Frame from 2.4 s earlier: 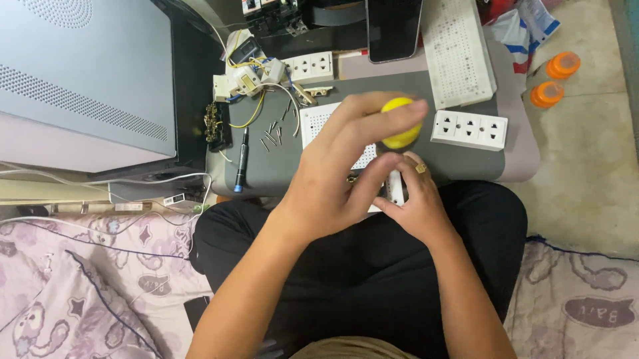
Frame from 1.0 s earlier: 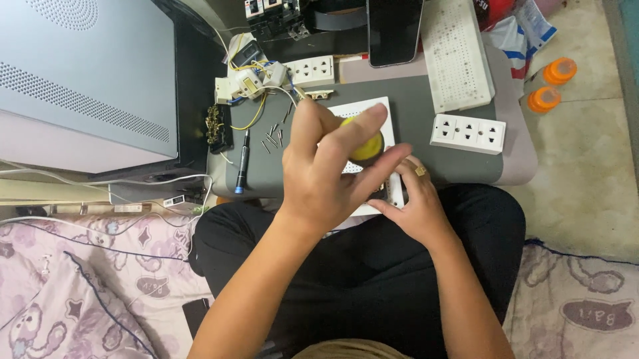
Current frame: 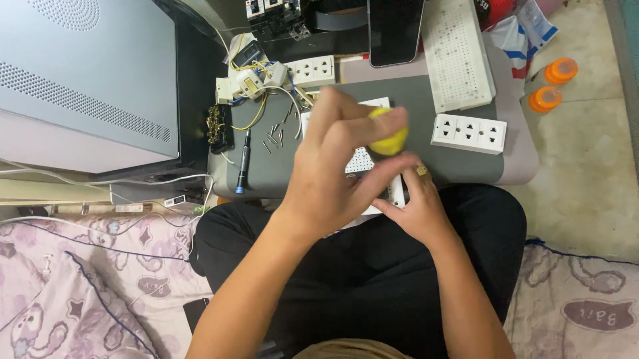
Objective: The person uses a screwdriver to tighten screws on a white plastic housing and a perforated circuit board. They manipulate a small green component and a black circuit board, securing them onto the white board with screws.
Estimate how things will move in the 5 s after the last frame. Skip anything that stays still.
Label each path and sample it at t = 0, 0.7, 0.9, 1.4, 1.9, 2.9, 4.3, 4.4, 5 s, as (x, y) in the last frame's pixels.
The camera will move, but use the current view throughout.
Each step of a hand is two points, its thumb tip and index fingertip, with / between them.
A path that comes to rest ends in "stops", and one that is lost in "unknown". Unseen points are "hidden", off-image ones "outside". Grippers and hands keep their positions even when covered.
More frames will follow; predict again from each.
yellow and black screwdriver: (385, 143) (380, 138) (392, 132) (388, 133) (392, 142) (374, 142) (397, 125) (401, 121) (391, 129)
black socket base with brass contacts: hidden (379, 188) (365, 186) (363, 185) (361, 184) (369, 188) hidden hidden hidden
left hand: (414, 156)/(396, 117) (414, 145)/(381, 106) (391, 144)/(396, 104) (387, 147)/(389, 108) (394, 154)/(400, 122) (408, 146)/(377, 113) (414, 137)/(412, 84) (412, 133)/(420, 82) (415, 138)/(395, 88)

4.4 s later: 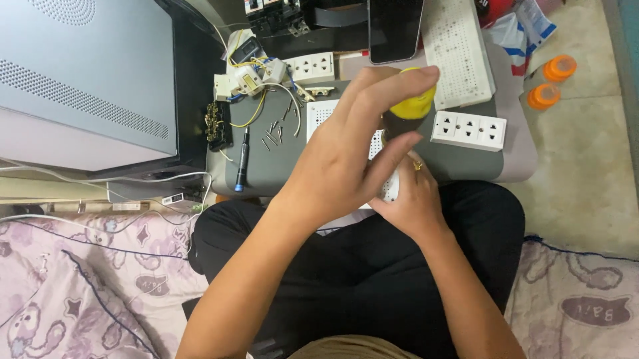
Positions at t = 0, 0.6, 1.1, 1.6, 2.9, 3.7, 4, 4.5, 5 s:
yellow and black screwdriver: (403, 118) (393, 126) (405, 133) (389, 138) (372, 136) (372, 138) (372, 141) (368, 136) (372, 129)
left hand: (414, 130)/(423, 79) (417, 135)/(397, 84) (399, 148)/(400, 105) (417, 150)/(381, 122) (401, 146)/(374, 107) (388, 156)/(361, 115) (394, 156)/(356, 120) (398, 143)/(365, 118) (373, 142)/(374, 108)

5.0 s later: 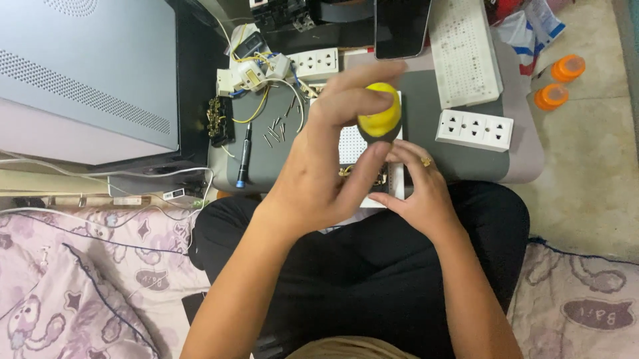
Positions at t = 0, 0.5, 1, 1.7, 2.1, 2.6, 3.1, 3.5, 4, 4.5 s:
yellow and black screwdriver: (379, 127) (376, 139) (377, 128) (354, 134) (285, 165) (261, 224) (290, 234) (302, 224) (341, 180) (362, 269)
black socket base with brass contacts: (356, 177) (358, 177) (358, 176) (358, 177) (359, 173) (353, 195) (351, 182) (377, 174) (385, 176) (385, 216)
white perforated mounting board: (355, 151) (356, 152) (356, 150) (356, 151) (357, 149) (349, 158) (348, 159) (359, 164) (373, 168) (359, 212)
left hand: (380, 140)/(382, 105) (402, 151)/(375, 110) (380, 145)/(363, 101) (385, 141)/(332, 116) (266, 176)/(218, 144) (222, 249)/(208, 237) (274, 268)/(272, 247) (304, 249)/(296, 241) (358, 211)/(337, 203) (367, 290)/(351, 278)
right hand: (372, 196)/(390, 146) (372, 194)/(393, 149) (373, 195)/(386, 151) (372, 197)/(387, 155) (373, 192)/(393, 151) (372, 218)/(379, 164) (370, 171)/(357, 153) (411, 142)/(394, 129) (384, 166)/(403, 127) (380, 196)/(382, 158)

